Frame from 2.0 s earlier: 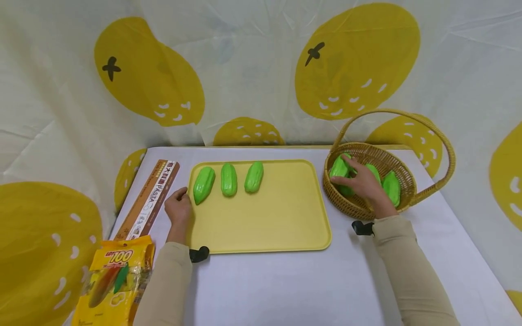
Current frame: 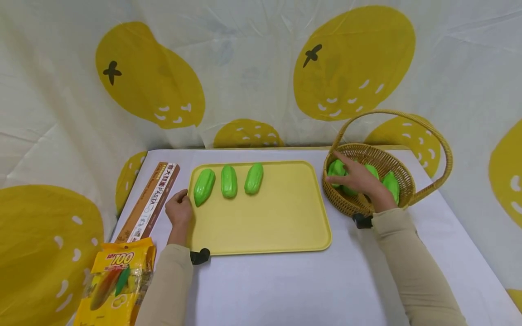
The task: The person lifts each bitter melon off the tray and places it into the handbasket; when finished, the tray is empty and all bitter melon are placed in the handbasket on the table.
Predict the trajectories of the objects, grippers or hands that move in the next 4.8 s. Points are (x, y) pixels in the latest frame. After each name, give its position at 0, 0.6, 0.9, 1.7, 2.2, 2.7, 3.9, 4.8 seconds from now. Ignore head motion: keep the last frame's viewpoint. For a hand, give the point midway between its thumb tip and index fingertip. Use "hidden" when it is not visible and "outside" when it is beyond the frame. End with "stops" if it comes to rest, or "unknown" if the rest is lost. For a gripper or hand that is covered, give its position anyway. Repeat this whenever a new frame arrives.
green bitter melon: (254, 178) (254, 178) (254, 178) (254, 178) (253, 178) (254, 178) (266, 173) (321, 171)
right hand: (336, 164) (311, 159) (287, 166) (257, 174) (254, 175) (253, 177) (267, 173) (323, 170)

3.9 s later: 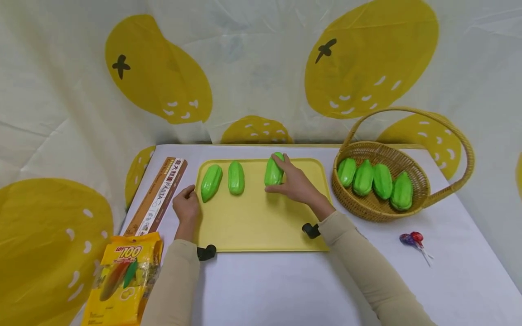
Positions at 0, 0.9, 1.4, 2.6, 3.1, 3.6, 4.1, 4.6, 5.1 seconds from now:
green bitter melon: (274, 171) (331, 171) (369, 174) (391, 184) (393, 185) (396, 186) stops
right hand: (274, 171) (333, 170) (373, 170) (395, 178) (396, 177) (386, 169) (345, 162) (289, 169) (256, 177)

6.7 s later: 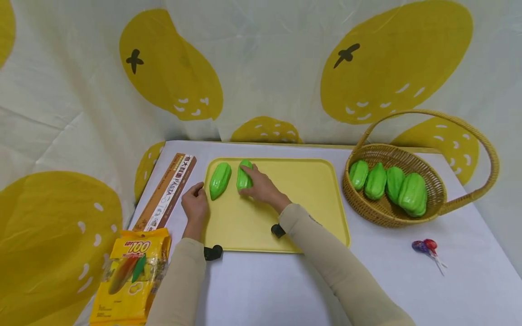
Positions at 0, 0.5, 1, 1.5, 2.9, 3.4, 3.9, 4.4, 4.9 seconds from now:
green bitter melon: (245, 177) (252, 174) (277, 168) (314, 161) (383, 176) stops
right hand: (245, 179) (252, 177) (278, 173) (317, 166) (387, 175) (387, 177) (387, 177) (390, 177) (383, 174)

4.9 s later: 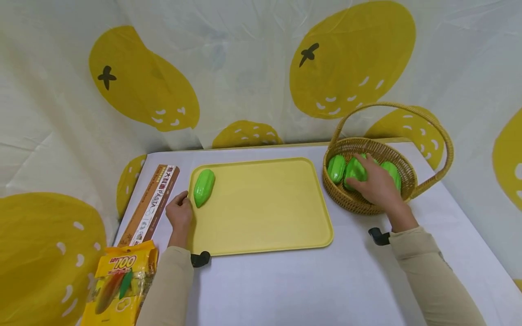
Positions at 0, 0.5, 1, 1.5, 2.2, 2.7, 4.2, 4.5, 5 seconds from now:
green bitter melon: (204, 187) (204, 187) (204, 187) (204, 187) (204, 187) (203, 186) (208, 182) (217, 179) (241, 171)
right hand: (357, 166) (337, 164) (307, 163) (263, 169) (219, 177) (207, 179) (208, 178) (217, 175) (242, 169)

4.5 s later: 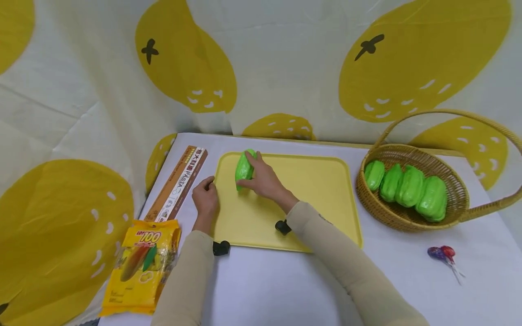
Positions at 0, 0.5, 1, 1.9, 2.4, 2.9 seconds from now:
green bitter melon: (245, 169) (272, 165) (315, 164) (383, 163) (382, 169) (381, 174)
right hand: (247, 166) (275, 164) (320, 162) (393, 157) (389, 164) (385, 169)

